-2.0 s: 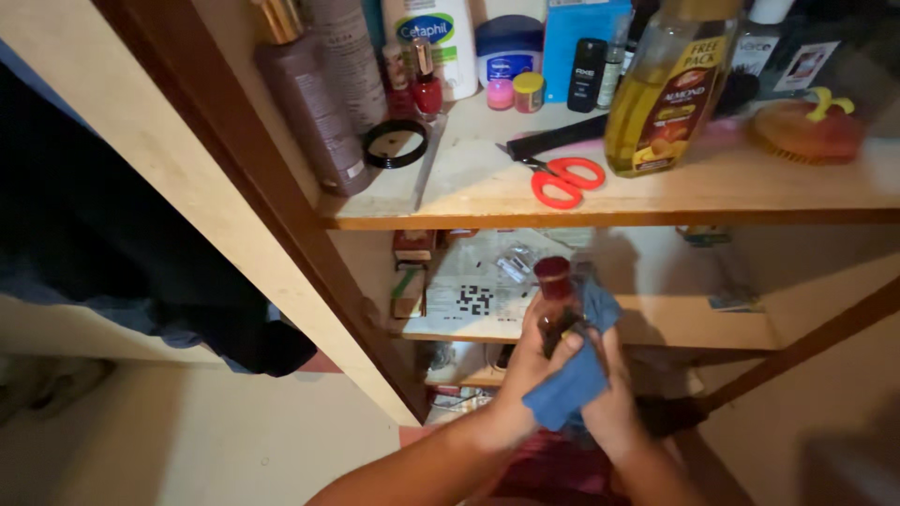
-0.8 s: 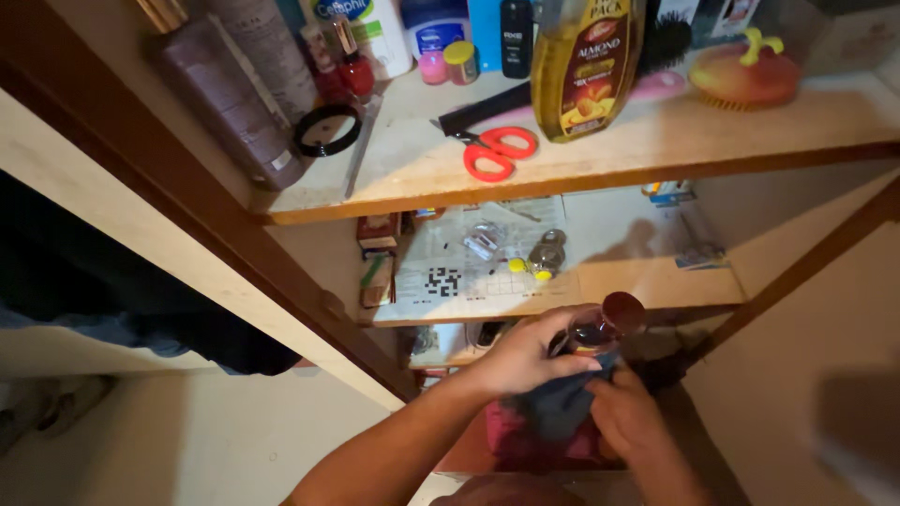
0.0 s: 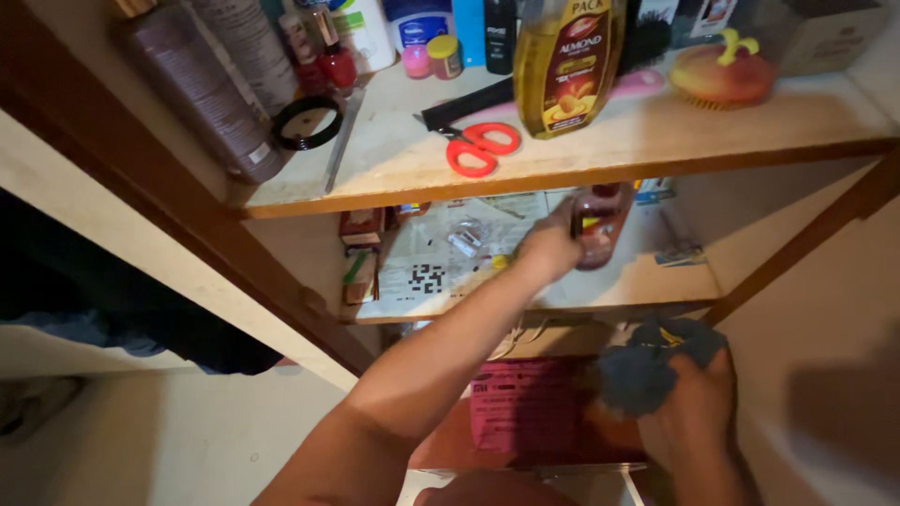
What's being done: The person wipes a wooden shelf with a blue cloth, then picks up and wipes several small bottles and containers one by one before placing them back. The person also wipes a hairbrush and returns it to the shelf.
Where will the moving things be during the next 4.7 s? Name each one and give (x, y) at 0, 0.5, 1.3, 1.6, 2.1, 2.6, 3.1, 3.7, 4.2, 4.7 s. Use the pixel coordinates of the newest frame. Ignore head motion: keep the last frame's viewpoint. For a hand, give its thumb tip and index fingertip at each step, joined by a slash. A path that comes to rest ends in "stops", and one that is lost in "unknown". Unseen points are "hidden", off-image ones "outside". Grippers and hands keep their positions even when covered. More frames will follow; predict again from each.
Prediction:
blue cloth: (650, 365) (662, 368) (657, 361) (662, 365) (662, 375) (647, 320) (602, 289) (599, 292) (588, 297) (607, 300)
red oil bottle with dark red cap: (600, 222) (601, 198) (614, 196) (615, 197) (618, 193) (603, 194) stops
padlock with yellow smiley keychain: (503, 259) (503, 259) (503, 259) (503, 259) (503, 259) (503, 259) (503, 259) (524, 245) (551, 242) (527, 227)
left hand: (601, 240)/(588, 202) (626, 158)/(615, 130) (642, 148)/(632, 126) (639, 146)/(631, 126) (639, 139)/(634, 125) (497, 217)/(490, 206) (472, 234)/(452, 217) (549, 259)/(542, 237) (573, 259)/(556, 238) (555, 228)/(530, 207)
right hand: (667, 356)/(685, 326) (675, 358)/(691, 329) (674, 353)/(691, 326) (675, 357)/(691, 332) (679, 367)/(695, 339) (679, 307)/(703, 276) (615, 259)/(633, 253) (619, 265)/(630, 252) (579, 274)/(595, 266) (637, 257)/(628, 254)

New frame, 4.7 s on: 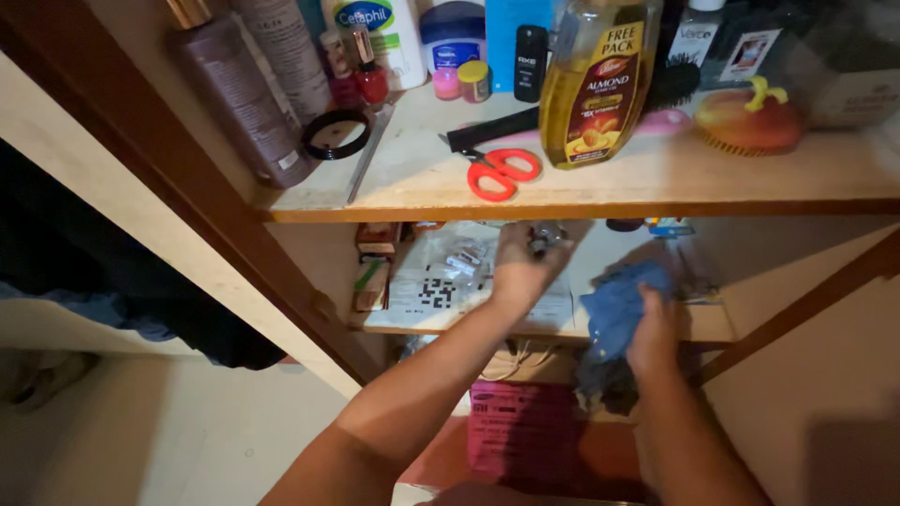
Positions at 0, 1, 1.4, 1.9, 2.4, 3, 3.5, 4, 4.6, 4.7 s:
blue cloth: (616, 320) (678, 380) (652, 370) (604, 316) (622, 329) (547, 312) (538, 283) (549, 324) (538, 302) (538, 297)
yellow almond oil bottle: (598, 82) (598, 82) (598, 82) (598, 82) (598, 111) hidden hidden (539, 267) hidden hidden
padlock with yellow smiley keychain: (543, 242) (653, 246) (646, 254) stops
left hand: (570, 244)/(546, 221) (660, 260)/(648, 222) (650, 274)/(644, 244) (613, 111)/(533, 6) (618, 176)/(579, 95) (530, 302)/(523, 267) (537, 290)/(537, 269) (538, 292)/(533, 257) (535, 293)/(534, 266) (536, 292)/(533, 266)
right hand: (650, 281)/(641, 276) (735, 362)/(721, 338) (718, 345)/(697, 319) (650, 282)/(627, 261) (673, 298)/(651, 271) (552, 287)/(562, 259) (551, 284)/(541, 264) (566, 336)/(555, 309) (508, 259)/(522, 233) (511, 264)/(517, 234)

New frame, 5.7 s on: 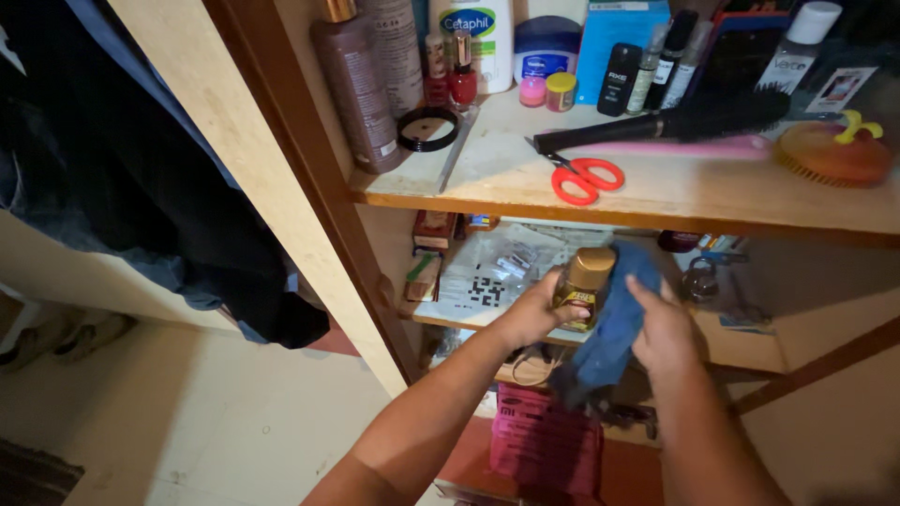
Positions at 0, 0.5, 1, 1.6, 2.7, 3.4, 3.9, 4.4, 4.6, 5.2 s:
blue cloth: (613, 326) (594, 338) (588, 320) (581, 348) (523, 361) (569, 372) (605, 392) (628, 405) (649, 402) (693, 416)
yellow almond oil bottle: (582, 292) (584, 286) (585, 284) (579, 285) (532, 295) (548, 296) (593, 309) (635, 316) (635, 284) (639, 248)
left hand: (587, 314)/(580, 280) (576, 312)/(577, 274) (571, 311)/(571, 276) (571, 310)/(559, 283) (488, 285)/(559, 287) (521, 281)/(566, 291) (621, 325)/(594, 279) (634, 349)/(634, 291) (636, 309)/(622, 267) (648, 236)/(639, 228)
right hand: (635, 279)/(637, 263) (616, 277)/(609, 267) (582, 315)/(608, 299) (596, 308)/(611, 288) (518, 380)/(519, 360) (577, 343)/(597, 311) (618, 392)/(623, 383) (660, 382)/(653, 368) (690, 380)/(681, 364) (745, 394)/(733, 385)

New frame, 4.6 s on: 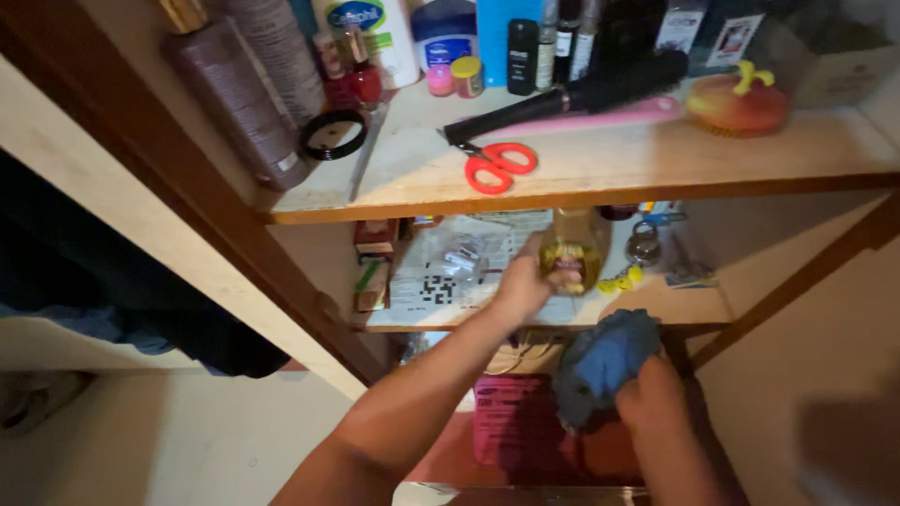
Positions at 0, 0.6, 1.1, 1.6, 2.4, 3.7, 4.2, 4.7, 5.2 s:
blue cloth: (606, 363) (645, 370) (656, 318) (638, 327) (638, 332) (419, 369) (381, 390) (381, 383) (424, 365)
yellow almond oil bottle: (571, 253) (575, 214) (570, 206) stops
red-handled scissors: (492, 163) (492, 163) (492, 163) (492, 163) (492, 163) (394, 297) (400, 284) (360, 285) (365, 287)
left hand: (577, 277)/(559, 237) (582, 201)/(573, 195) (568, 194)/(555, 175) (563, 218)/(552, 203) (493, 289)/(476, 256) (409, 367)/(414, 342) (383, 379)/(385, 356) (373, 348)/(383, 334) (408, 330)/(423, 306)
right hand: (640, 334)/(630, 321) (689, 340)/(677, 332) (675, 291)/(680, 271) (659, 302)/(662, 278) (659, 302)/(665, 275) (416, 321)/(399, 304) (407, 313)/(400, 293) (375, 312)/(365, 298) (493, 115)/(462, 92)

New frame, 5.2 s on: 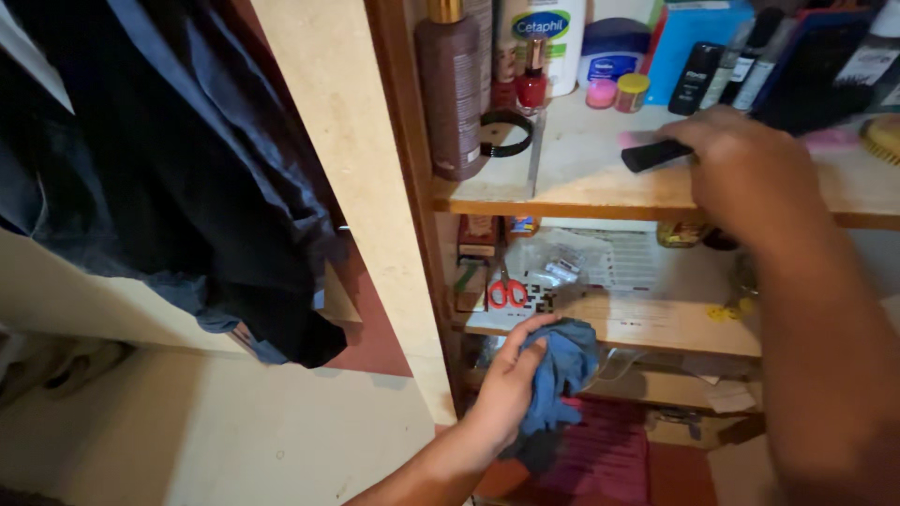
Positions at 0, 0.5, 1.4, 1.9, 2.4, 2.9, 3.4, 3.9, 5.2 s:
blue cloth: (557, 377) (576, 379) (653, 361) (658, 341) (648, 313) (645, 340) (664, 333) (635, 337) (605, 432)
black round hairbrush: (745, 129) (631, 281) (531, 322) (558, 370) (553, 371) (536, 365) (536, 363) (537, 361) (591, 351)
left hand: (544, 341)/(556, 319) (558, 329)/(609, 314) (549, 374)/(547, 343) (566, 408)/(555, 365) (565, 400)/(532, 360) (536, 389)/(517, 378) (545, 382)/(519, 380) (542, 386)/(521, 385) (596, 366)/(576, 321)
right hand: (694, 143)/(664, 119) (624, 395)/(584, 363) (679, 351)/(678, 326) (657, 324)/(677, 314) (662, 269)/(689, 276) (667, 281)/(670, 274) (696, 273)/(711, 276) (685, 286)/(693, 282) (595, 388)/(578, 350)

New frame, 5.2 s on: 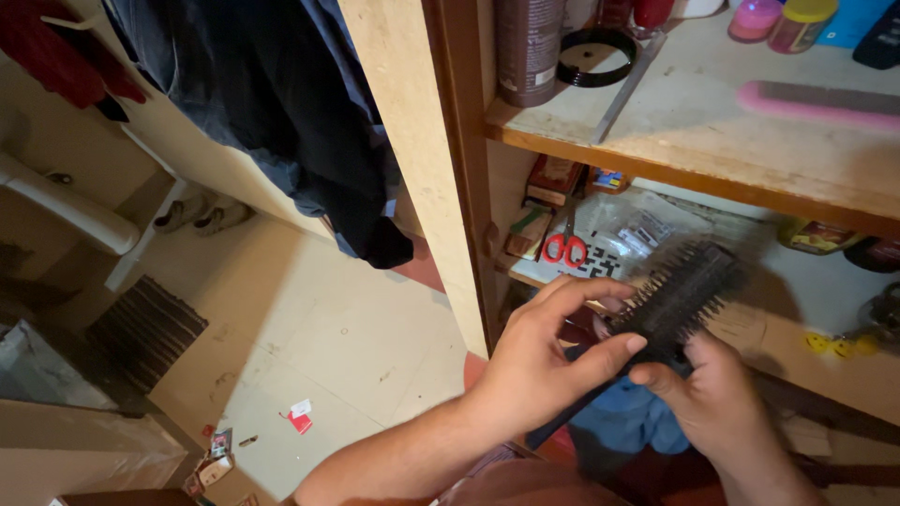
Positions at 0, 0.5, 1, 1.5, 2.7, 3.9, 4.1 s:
blue cloth: (630, 419) (627, 414) (625, 412) (624, 405) stops
black round hairbrush: (650, 332) (645, 327) (642, 325) (632, 327) (634, 323) (630, 317) (634, 313)
left hand: (636, 348)/(631, 292) (628, 335)/(613, 285) (616, 330)/(610, 310) (605, 329)/(595, 305) (608, 324)/(601, 307) (593, 316)/(588, 303) (589, 315)/(585, 306)
right hand: (636, 372)/(632, 326) (625, 357)/(636, 320) (620, 349)/(644, 317) (614, 353)/(647, 311) (610, 345)/(651, 312) (614, 338)/(648, 307) (611, 332)/(650, 302)

